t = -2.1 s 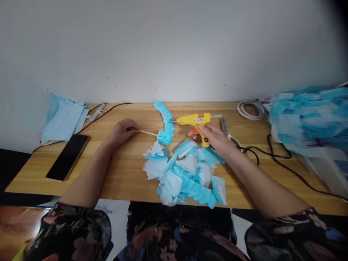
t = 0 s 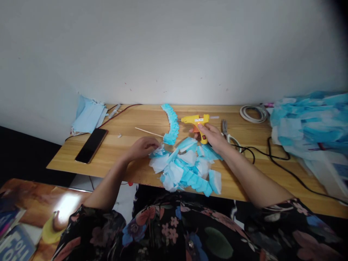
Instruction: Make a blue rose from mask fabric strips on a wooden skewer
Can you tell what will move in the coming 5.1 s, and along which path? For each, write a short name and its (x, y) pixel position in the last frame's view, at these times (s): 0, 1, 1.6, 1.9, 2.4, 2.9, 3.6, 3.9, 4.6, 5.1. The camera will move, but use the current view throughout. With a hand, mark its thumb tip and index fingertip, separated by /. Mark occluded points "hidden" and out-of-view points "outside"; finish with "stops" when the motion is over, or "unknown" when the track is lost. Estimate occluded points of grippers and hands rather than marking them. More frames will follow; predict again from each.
yellow hot glue gun: (198, 120) (196, 121) (195, 122) (196, 122) (195, 122) (195, 122) (232, 57) (214, 106) (257, 120) (246, 135)
left hand: (157, 147)/(161, 150) (150, 132)/(149, 131) (149, 130)/(147, 132) (150, 130)/(147, 132) (150, 130)/(148, 131) (149, 129)/(148, 130) (149, 129)/(147, 130) (149, 129)/(148, 130) (150, 130)/(148, 130) (163, 136)/(167, 134)
right hand: (197, 123)/(192, 132) (196, 124)/(194, 132) (194, 125)/(192, 135) (194, 125)/(193, 135) (194, 125)/(193, 136) (193, 126)/(191, 136) (230, 63)/(214, 70) (211, 110)/(205, 112) (240, 130)/(243, 128) (236, 143)/(243, 141)

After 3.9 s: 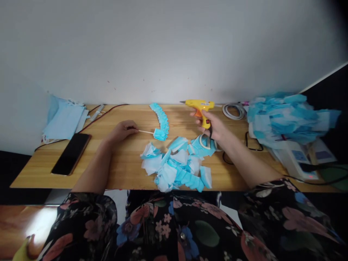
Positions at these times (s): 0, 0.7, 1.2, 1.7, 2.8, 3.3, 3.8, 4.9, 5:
yellow hot glue gun: (202, 106) (238, 118) (229, 131) (226, 132) (255, 112) (237, 118) (232, 90) (193, 118) (193, 118)
left hand: (139, 130)/(137, 131) (140, 132)/(137, 131) (156, 139)/(159, 136) (201, 172)/(206, 159) (204, 164)/(207, 157) (208, 161)/(214, 150) (152, 113)/(153, 114) (139, 129)/(139, 130) (139, 129)/(138, 131)
right hand: (200, 110)/(193, 112) (225, 127)/(226, 126) (221, 139)/(227, 137) (222, 140)/(225, 133) (238, 119)/(239, 118) (225, 124)/(226, 123) (219, 101)/(213, 99) (186, 125)/(186, 125) (186, 125)/(186, 126)

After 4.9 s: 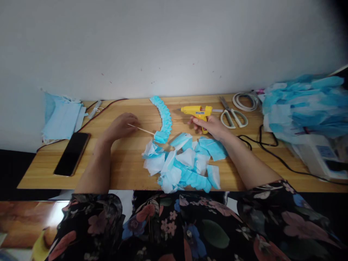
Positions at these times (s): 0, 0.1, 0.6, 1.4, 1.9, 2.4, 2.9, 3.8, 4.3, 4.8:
yellow hot glue gun: (199, 112) (199, 112) (198, 112) (197, 112) (197, 113) (197, 113) (197, 113) (197, 113) (193, 118) (192, 117)
right hand: (191, 120)/(190, 120) (190, 120)/(190, 121) (191, 120)/(190, 122) (191, 121)/(189, 120) (190, 121)/(188, 122) (190, 122)/(188, 122) (191, 122)/(188, 121) (191, 122)/(188, 121) (187, 126)/(189, 127) (187, 124)/(190, 128)

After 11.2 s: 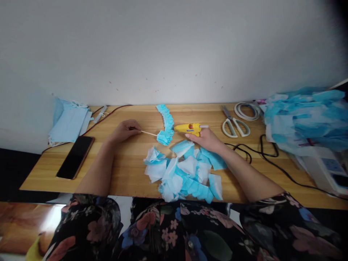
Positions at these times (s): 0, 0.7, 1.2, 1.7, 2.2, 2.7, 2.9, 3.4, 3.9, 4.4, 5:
yellow hot glue gun: (189, 128) (198, 121) (198, 121) (197, 122) stops
right hand: (186, 135)/(190, 139) (190, 127)/(192, 133) (191, 128)/(191, 133) (190, 128)/(191, 132) (190, 128)/(191, 133) (190, 128)/(191, 133) (190, 129)/(192, 133) (190, 129)/(192, 133) (189, 133)/(191, 133) stops

